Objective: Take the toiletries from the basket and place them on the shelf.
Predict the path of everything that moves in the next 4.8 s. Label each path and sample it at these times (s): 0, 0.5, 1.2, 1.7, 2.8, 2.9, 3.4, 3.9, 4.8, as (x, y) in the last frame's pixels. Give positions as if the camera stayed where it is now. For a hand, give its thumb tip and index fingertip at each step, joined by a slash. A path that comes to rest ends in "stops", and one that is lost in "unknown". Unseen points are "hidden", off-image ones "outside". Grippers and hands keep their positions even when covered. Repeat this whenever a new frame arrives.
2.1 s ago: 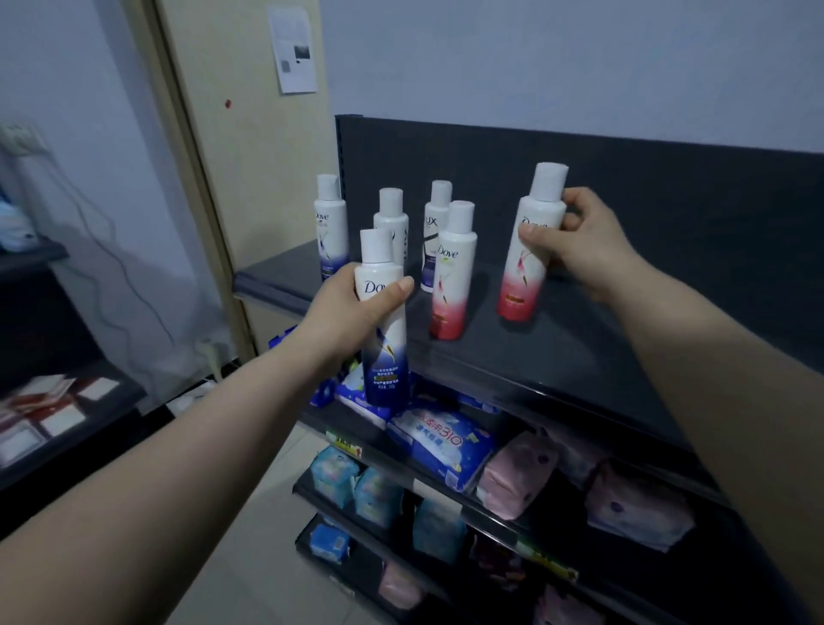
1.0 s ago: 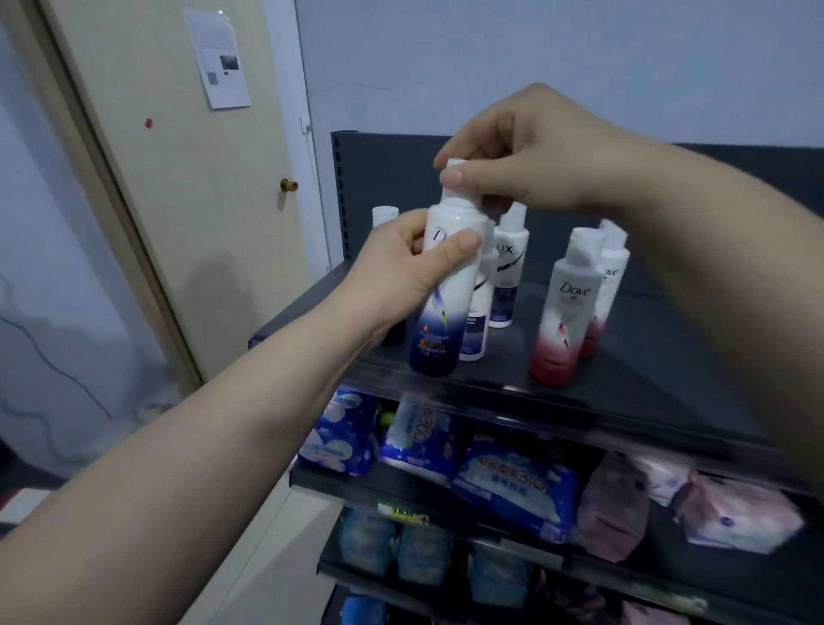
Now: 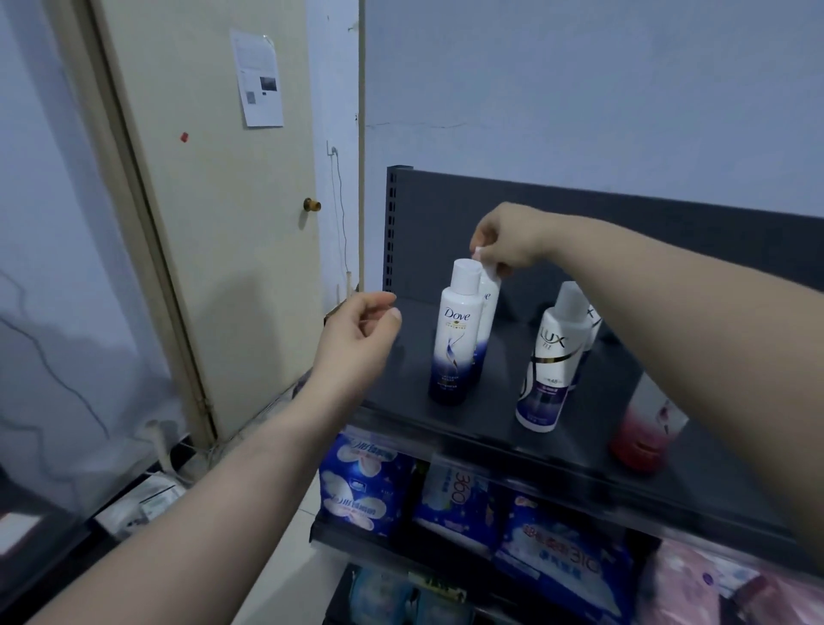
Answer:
left hand: (391, 307)/(395, 294) (472, 338)/(476, 319) outside unknown
right hand: (481, 257)/(479, 263) (574, 228)/(570, 194) outside unknown

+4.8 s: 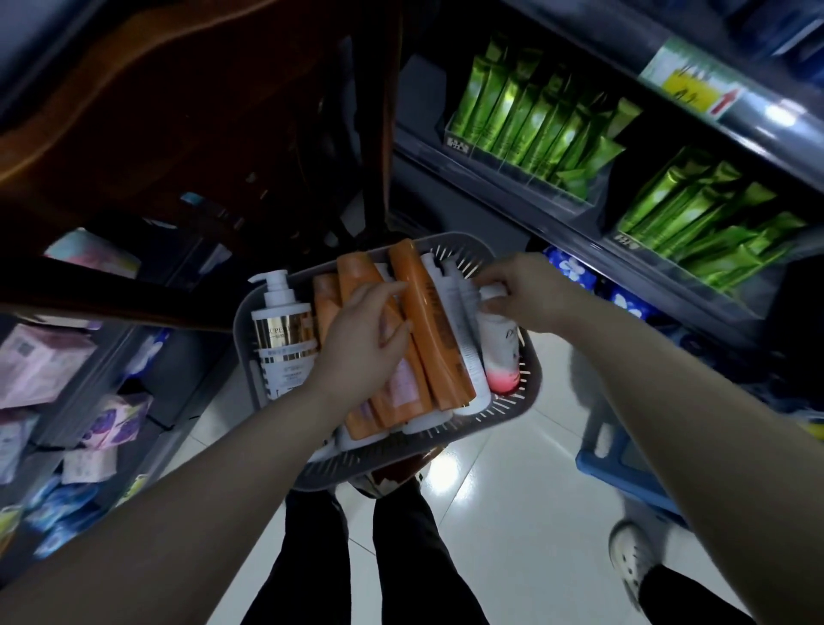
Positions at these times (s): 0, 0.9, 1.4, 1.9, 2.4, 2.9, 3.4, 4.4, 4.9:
white and pink Dove bottle: (498, 339) (303, 355) (210, 405) hidden hidden hidden hidden hidden hidden
orange Rejoice shampoo bottle: (431, 325) (433, 324) (443, 326) outside hidden hidden hidden hidden hidden
left hand: (406, 319)/(407, 277) (336, 367)/(317, 336) (258, 407)/(217, 352) outside unknown
right hand: (483, 301)/(474, 282) (413, 329)/(433, 293) (413, 326)/(430, 277) outside unknown

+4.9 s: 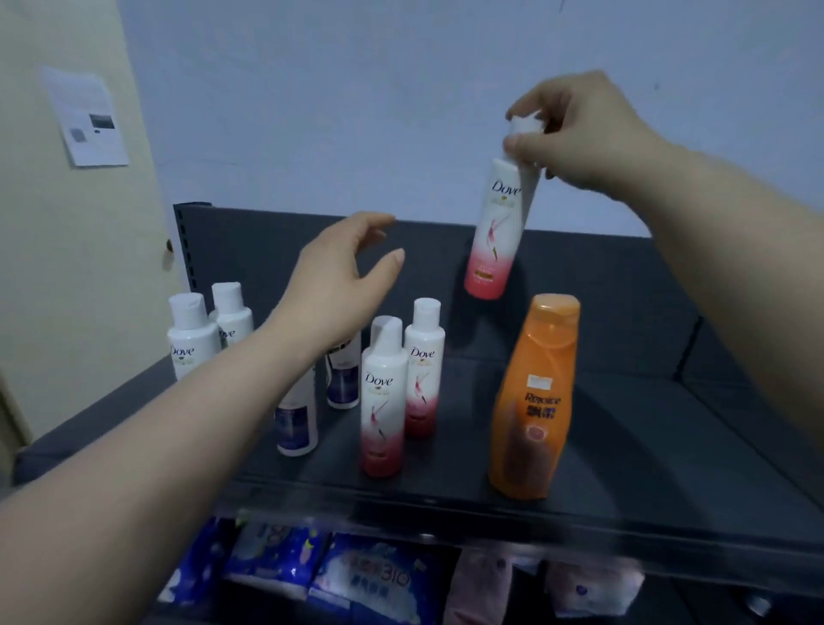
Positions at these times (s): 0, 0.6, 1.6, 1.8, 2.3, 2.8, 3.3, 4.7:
white and pink Dove bottle: (502, 213) (444, 338) (488, 372) (488, 372) hidden hidden hidden hidden
left hand: (396, 252)/(394, 218) (417, 277)/(401, 242) (642, 391)/(618, 317) (745, 472)/(712, 385) outside unknown
right hand: (507, 139)/(504, 120) (438, 299)/(435, 288) (722, 374)/(714, 307) outside outside unknown

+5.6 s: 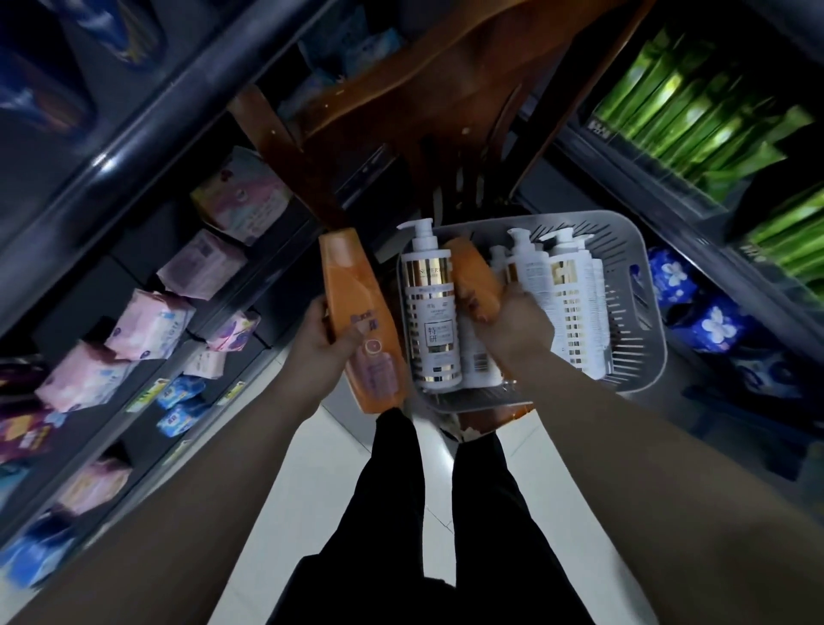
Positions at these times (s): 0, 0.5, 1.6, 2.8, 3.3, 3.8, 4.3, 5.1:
orange Rejoice shampoo bottle: (362, 322) (282, 327) hidden hidden hidden hidden hidden hidden
orange Rejoice shampoo bottle: (483, 296) (512, 292) hidden hidden hidden hidden hidden hidden
left hand: (365, 321)/(349, 296) (271, 344)/(257, 289) unknown
right hand: (468, 313)/(503, 301) (487, 336)/(516, 286) unknown

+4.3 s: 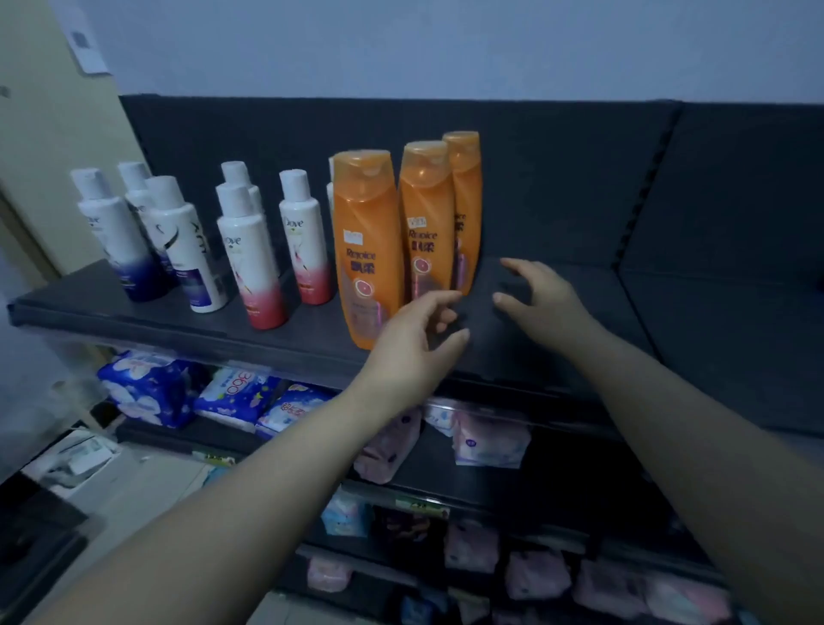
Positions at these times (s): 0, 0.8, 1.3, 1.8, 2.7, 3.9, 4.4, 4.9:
left hand: (466, 334)/(463, 294) outside outside outside outside outside outside outside
right hand: (494, 293)/(503, 256) outside outside outside outside outside outside outside

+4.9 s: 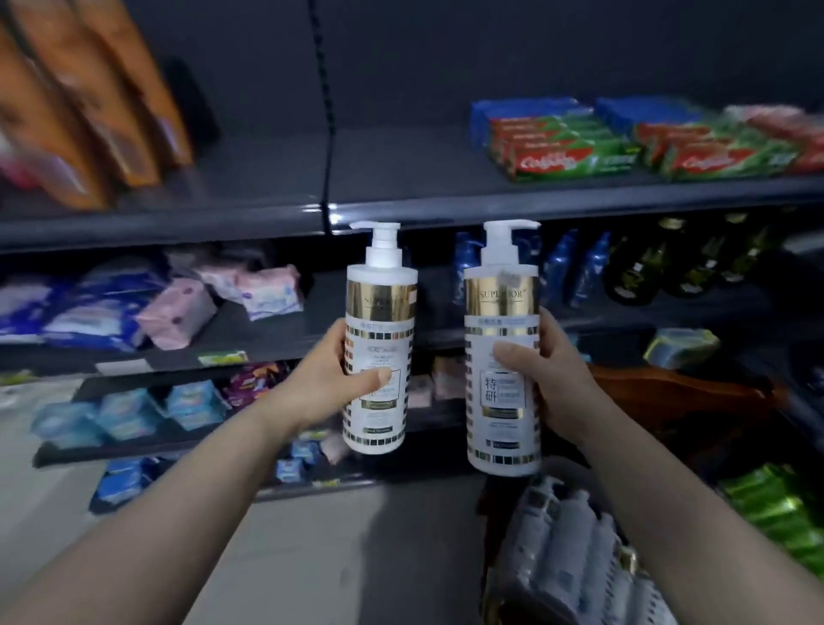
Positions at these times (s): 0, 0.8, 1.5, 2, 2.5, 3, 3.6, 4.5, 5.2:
white and gold pump bottle: (379, 343) (98, 72) (166, 106) (164, 109) (168, 112) (166, 113) (166, 113) hidden hidden
white and gold pump bottle: (502, 354) (243, 137) (241, 55) (217, 89) (219, 89) (223, 97) (223, 97) hidden hidden
left hand: (395, 377)/(379, 326) (129, 123)/(103, 79) (179, 143)/(167, 96) (177, 142)/(156, 111) (177, 150)/(155, 112) (178, 196)/(145, 138) (385, 313)/(388, 260) (590, 524)/(585, 476) (594, 565)/(562, 503)
right hand: (494, 351)/(498, 311) (210, 133)/(241, 84) (225, 69)/(230, 31) (181, 92)/(202, 65) (211, 116)/(220, 67) (254, 168)/(265, 123) (445, 320)/(465, 274) (695, 577)/(718, 544) (631, 586)/(688, 577)

